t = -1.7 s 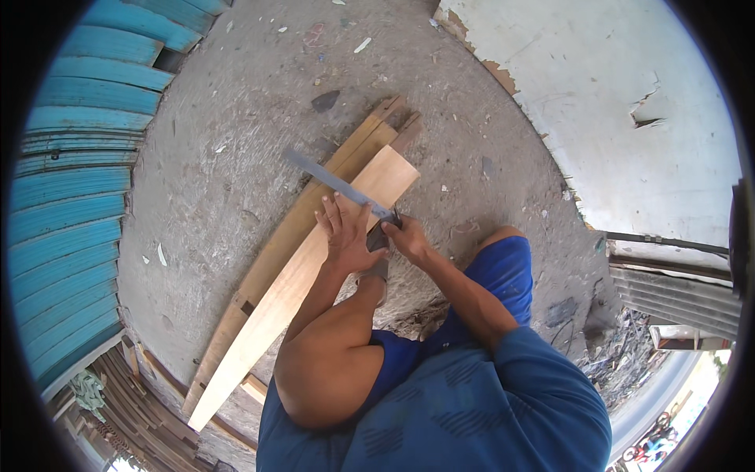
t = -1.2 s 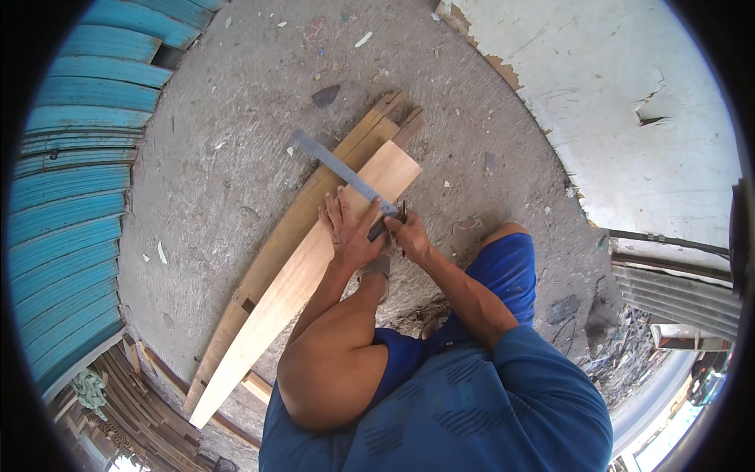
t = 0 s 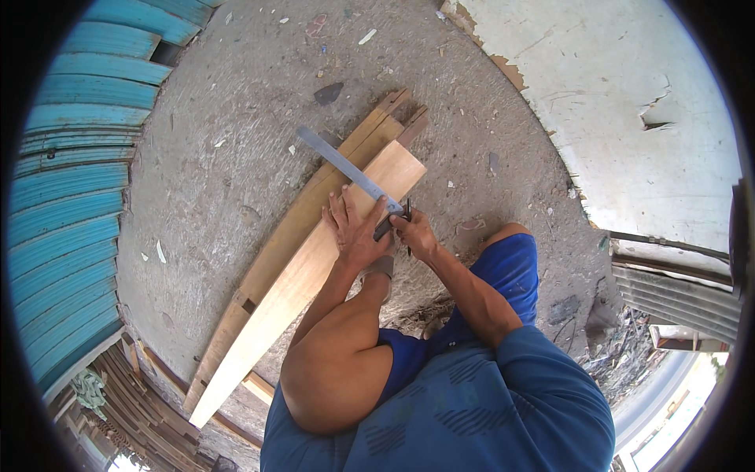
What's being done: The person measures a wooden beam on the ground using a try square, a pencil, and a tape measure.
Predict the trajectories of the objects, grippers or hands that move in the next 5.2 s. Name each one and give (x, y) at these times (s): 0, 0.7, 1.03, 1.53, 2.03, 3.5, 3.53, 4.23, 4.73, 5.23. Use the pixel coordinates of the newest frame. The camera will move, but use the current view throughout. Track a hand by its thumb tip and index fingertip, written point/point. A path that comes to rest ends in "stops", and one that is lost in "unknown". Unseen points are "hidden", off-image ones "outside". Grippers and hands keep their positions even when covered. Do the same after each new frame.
steel try square with dark handle: (363, 183) (363, 181) (361, 181) (361, 181) (374, 182) (466, 158) (466, 157) (448, 149) stops
dark pencil: (408, 212) (436, 198) (422, 204) (423, 210) (421, 207) (516, 122) (514, 120) (489, 111) (494, 110) (438, 201)
left hand: (387, 232)/(385, 199) (388, 232)/(387, 197) (388, 233)/(385, 198) (388, 233)/(386, 198) (392, 230)/(370, 190) (389, 214)/(383, 191) (389, 212)/(385, 191) (389, 201)/(386, 194) stops
right hand: (389, 216)/(392, 217) (437, 193)/(429, 191) (418, 205)/(414, 199) (419, 211)/(417, 209) (414, 205)/(411, 208) (508, 124)/(506, 133) (506, 122)/(505, 132) (482, 113)/(482, 117) (486, 109)/(488, 104) (425, 200)/(425, 192)

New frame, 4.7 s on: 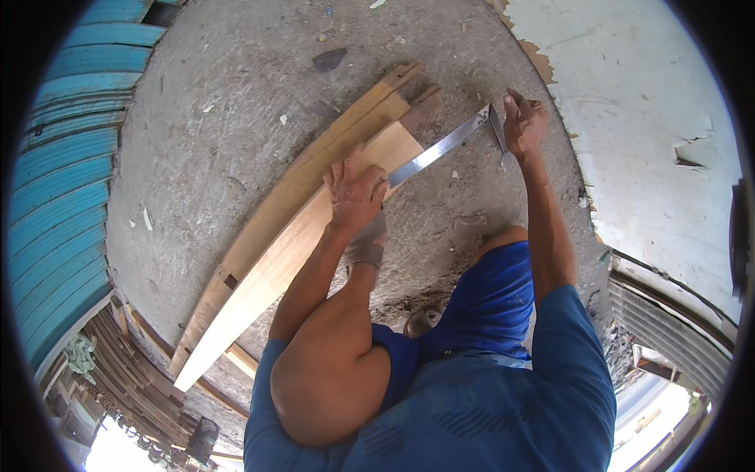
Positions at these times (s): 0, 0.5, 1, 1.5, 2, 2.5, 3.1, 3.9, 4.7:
steel try square with dark handle: (454, 138) (458, 137) (464, 136) (462, 136) (461, 135) (468, 147) (442, 118) (326, 150) (330, 132)
dark pencil: (516, 100) (438, 195) (431, 196) (426, 194) (449, 181) (518, 126) (511, 168) (382, 178) (381, 162)
pale planed wooden beam: (287, 254) (282, 257) (280, 259) (280, 259) (279, 259) (282, 254) (270, 247) (253, 214) (263, 215)
left hand: (385, 185)/(381, 179) (384, 185)/(382, 180) (384, 185)/(383, 182) (385, 184)/(383, 181) (384, 184)/(382, 181) (391, 193)/(385, 167) (354, 211)/(341, 151) (344, 210)/(322, 158) (347, 203)/(354, 168)
right hand: (506, 99)/(510, 93) (424, 192)/(426, 183) (414, 194)/(407, 184) (410, 193)/(406, 187) (430, 174)/(420, 162) (506, 136)/(506, 137) (476, 169)/(474, 163) (355, 188)/(361, 196) (358, 184)/(363, 182)

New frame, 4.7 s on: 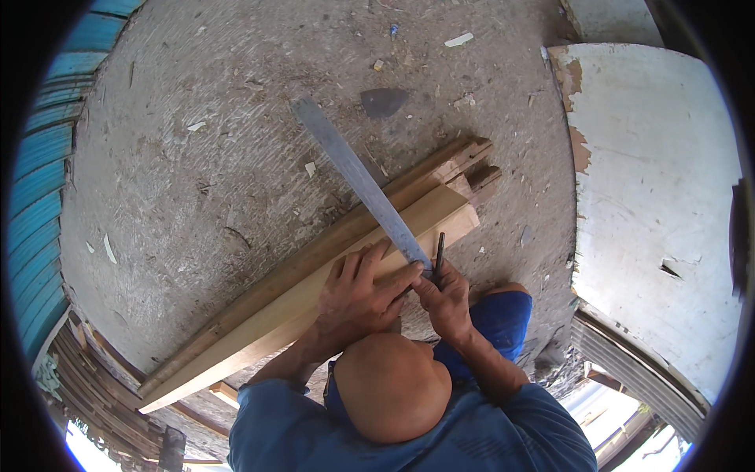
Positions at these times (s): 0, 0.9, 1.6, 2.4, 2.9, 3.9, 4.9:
steel try square with dark handle: (380, 206) (380, 207) (373, 208) (371, 211) (486, 195) (517, 201) (516, 200)
dark pencil: (439, 256) (439, 256) (494, 286) (468, 284) (496, 261) (515, 243) (515, 244)
pale planed wooden beam: (301, 307) (301, 307) (302, 305) (300, 312) (303, 321) (289, 331) (295, 333)
left hand: (401, 298)/(418, 267) (402, 300)/(419, 267) (394, 294)/(410, 265) (395, 292)/(405, 265) (386, 280)/(376, 238) (385, 264)/(371, 229) (385, 276)/(380, 254)
right hand: (413, 278)/(415, 274) (413, 275)/(415, 267) (474, 279)/(472, 266) (454, 279)/(451, 273) (495, 254)/(476, 254) (512, 238)/(501, 244) (512, 238)/(498, 247)

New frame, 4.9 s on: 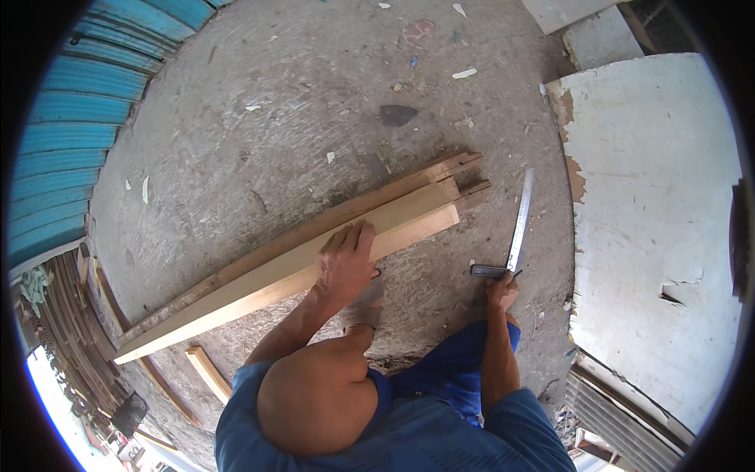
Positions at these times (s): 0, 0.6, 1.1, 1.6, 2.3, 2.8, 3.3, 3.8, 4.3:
steel try square with dark handle: (519, 234) (521, 234) (520, 235) (517, 233) (518, 234) (519, 232) (518, 231) (514, 231) (513, 251)
dark pencil: (513, 277) (516, 276) (515, 276) (512, 275) (513, 275) (513, 274) (513, 271) (509, 271) (527, 289)
pale planed wooden beam: (278, 277) (280, 276) (276, 272) (291, 266) (289, 268) (277, 272) (273, 273) (264, 279) (246, 291)
left hand: (372, 254)/(370, 227) (373, 259)/(372, 229) (371, 246)/(361, 213) (392, 257)/(401, 230) (383, 259)/(382, 228) (329, 257)/(312, 234) (331, 257)/(313, 235) (327, 260)/(310, 238) (336, 251)/(313, 226)

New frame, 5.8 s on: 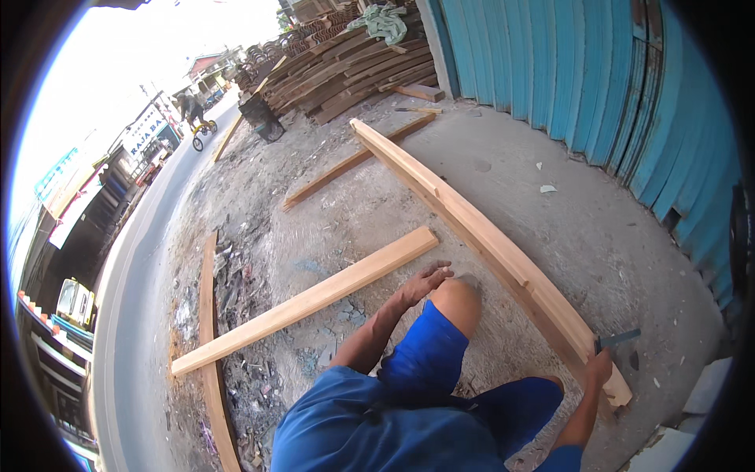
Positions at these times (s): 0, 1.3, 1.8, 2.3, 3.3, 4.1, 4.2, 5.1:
steel try square with dark handle: (611, 341) (571, 306) (580, 307) (579, 304) (542, 267) stops
dark pencil: (598, 347) (555, 316) (566, 320) (566, 317) (527, 267) stops
pale planed wooden beam: (484, 236) (473, 230) (485, 232) (482, 231) (506, 250) stops
left hand: (445, 272)/(449, 271) (467, 231)/(445, 218) (484, 255)/(474, 222) (490, 256)/(495, 235) (487, 246)/(492, 228) stops
right hand: (590, 358)/(604, 350) (553, 328)/(565, 321) (559, 331)/(572, 322) (557, 329)/(573, 317) (523, 284)/(533, 279) stops

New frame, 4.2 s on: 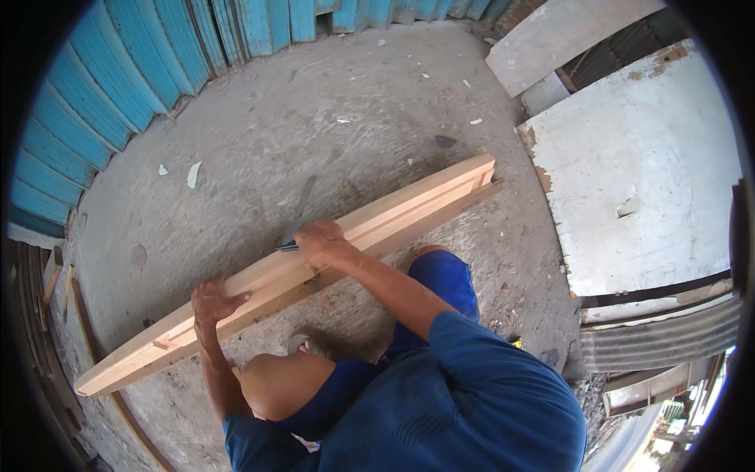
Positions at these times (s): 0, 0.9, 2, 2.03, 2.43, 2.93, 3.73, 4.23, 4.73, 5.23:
steel try square with dark handle: (296, 219) (294, 221) (279, 250) (279, 248) (273, 248) (328, 243) hidden hidden (254, 252) (247, 315)
dark pencil: (288, 248) (287, 247) (302, 270) (301, 268) (295, 256) (371, 262) outside hidden (286, 201) (260, 278)
pale planed wooden beam: (264, 278) (263, 281) (226, 311) (226, 309) (222, 309) (223, 329) hidden hidden (167, 182) (189, 274)
left hand: (248, 298)/(224, 280) (249, 299)/(223, 284) (266, 306)/(240, 288) (266, 306)/(240, 288) (207, 334)/(188, 335) (183, 369)/(175, 342) unknown
right hand: (312, 261)/(308, 247) (307, 261)/(304, 243) (305, 282)/(299, 256) (305, 282)/(299, 257) (303, 276)/(302, 258) (368, 279)/(370, 259) outside/(264, 18) unknown

